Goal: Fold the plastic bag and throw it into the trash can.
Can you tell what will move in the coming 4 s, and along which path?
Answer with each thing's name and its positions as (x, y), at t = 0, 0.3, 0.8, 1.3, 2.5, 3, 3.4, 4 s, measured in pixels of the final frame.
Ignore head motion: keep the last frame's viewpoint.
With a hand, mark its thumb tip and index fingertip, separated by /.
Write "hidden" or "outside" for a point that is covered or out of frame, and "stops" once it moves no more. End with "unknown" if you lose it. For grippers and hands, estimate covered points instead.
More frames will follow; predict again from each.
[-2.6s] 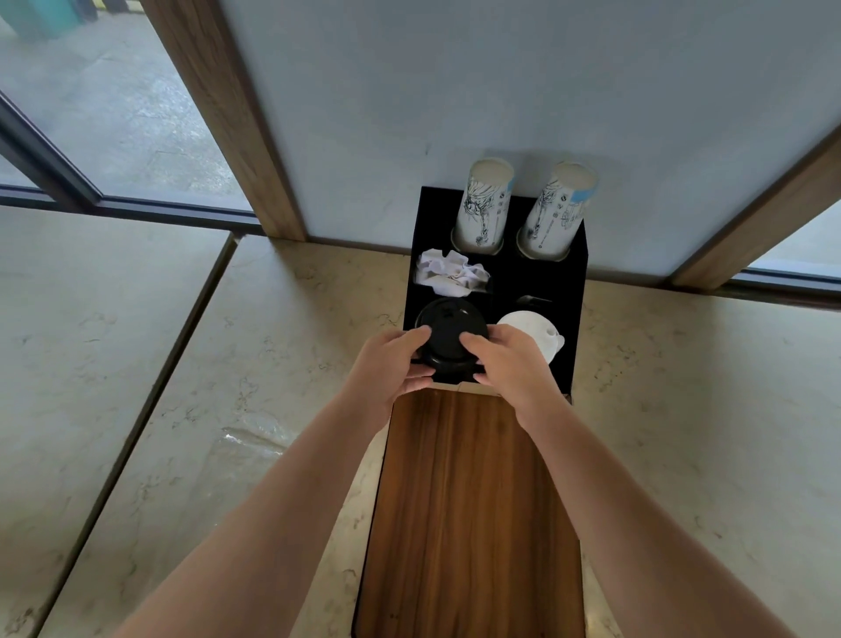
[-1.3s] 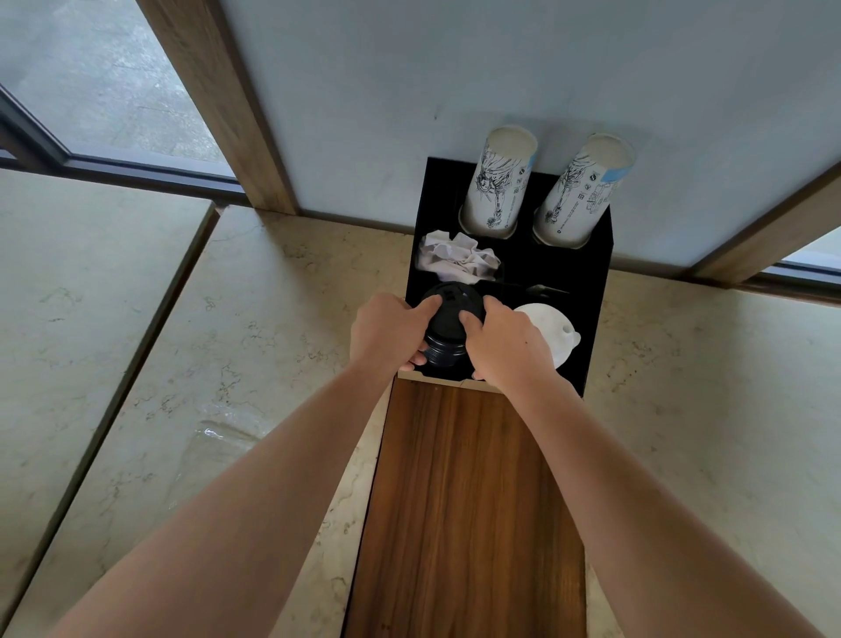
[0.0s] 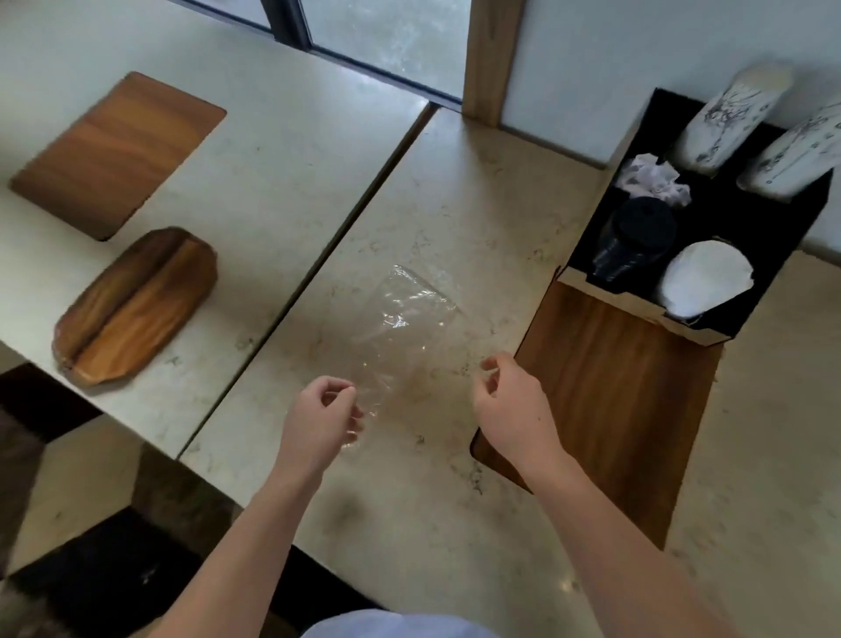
clear plastic bag: (392, 345) (392, 345) (384, 359) (438, 382) (535, 451) (530, 483) (535, 481) (520, 488)
left hand: (349, 395)/(356, 394) (305, 423)/(303, 435) (323, 409)/(312, 420) (344, 402)/(344, 404) (552, 404)/(550, 393) (524, 410)/(531, 414) (529, 403)/(526, 416) (522, 406)/(528, 410)
right hand: (476, 372)/(479, 364) (445, 377)/(442, 379) (416, 329)/(424, 344) (472, 361)/(473, 356) (599, 451)/(601, 454) (600, 464)/(605, 475) (597, 446)/(605, 451) (603, 454)/(606, 458)

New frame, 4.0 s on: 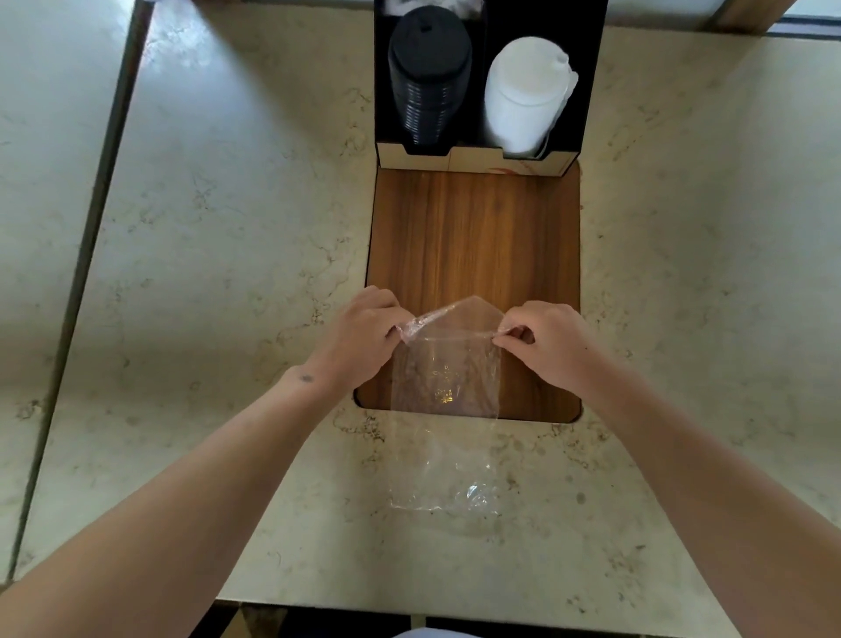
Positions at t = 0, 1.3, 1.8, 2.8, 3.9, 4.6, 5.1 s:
left hand: (397, 326)/(405, 328) (419, 386)/(401, 340) (435, 396)/(438, 342) (435, 432)/(441, 375) (423, 450)/(414, 454) (420, 472)/(429, 451) (443, 360)/(436, 316)
right hand: (496, 338)/(500, 340) (478, 348)/(472, 317) (447, 401)/(451, 350) (451, 425)/(466, 372) (468, 480)/(453, 456) (452, 407)/(465, 347) (435, 398)/(452, 326)

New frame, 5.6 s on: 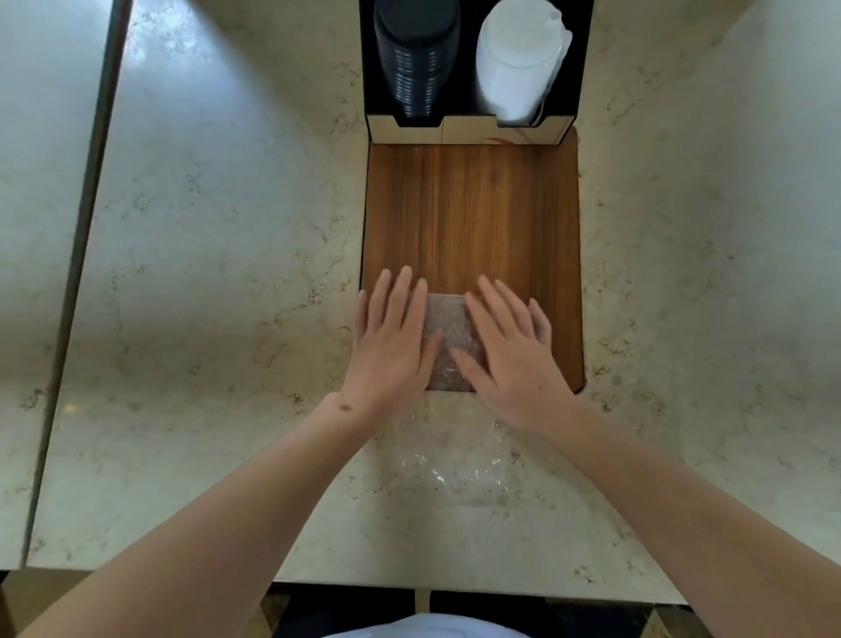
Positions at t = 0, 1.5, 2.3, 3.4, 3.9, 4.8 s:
clear plastic bag: (451, 391) (449, 381) (456, 433) (462, 437) (467, 432) (457, 442)
left hand: (436, 328)/(415, 280) (426, 368)/(428, 359) (391, 393)/(404, 405) (463, 443)/(455, 388) (463, 441)/(451, 383) (420, 443)/(413, 446)
right hand: (456, 343)/(475, 291) (482, 367)/(483, 358) (511, 391)/(511, 402) (468, 416)/(464, 390) (474, 428)/(488, 377) (488, 427)/(500, 435)

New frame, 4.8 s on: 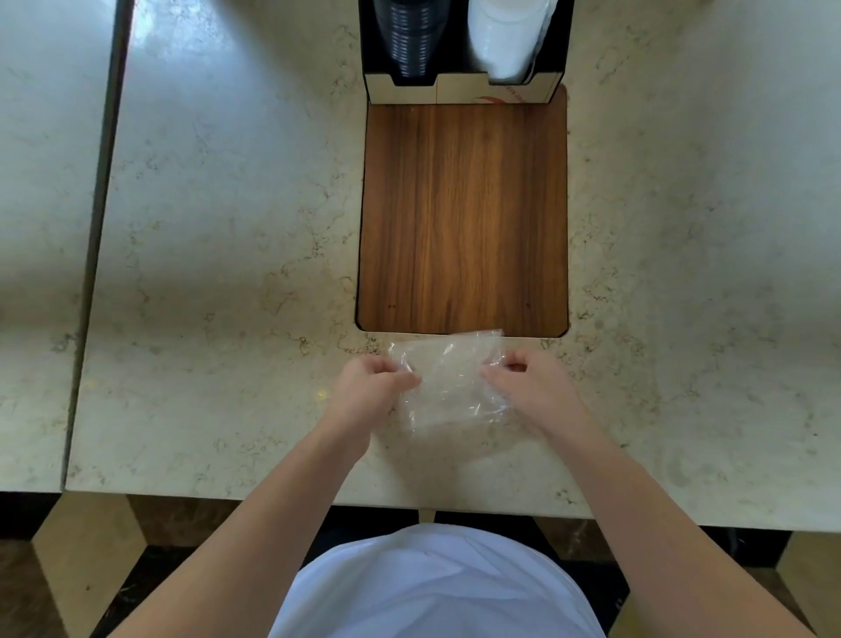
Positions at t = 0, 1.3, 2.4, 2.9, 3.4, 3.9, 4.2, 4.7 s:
clear plastic bag: (449, 379) (469, 350) (502, 374) (522, 347) (595, 309) (745, 375) outside outside
left hand: (416, 380)/(409, 383) (431, 351)/(458, 330) (436, 342)/(495, 374) (524, 364)/(526, 298) (544, 313)/(555, 274) (667, 345)/(688, 316) outside outside
right hand: (478, 365)/(489, 371) (489, 333)/(465, 330) (480, 387)/(457, 374) (503, 356)/(495, 356) (639, 333)/(603, 301) (809, 415)/(808, 382) outside outside

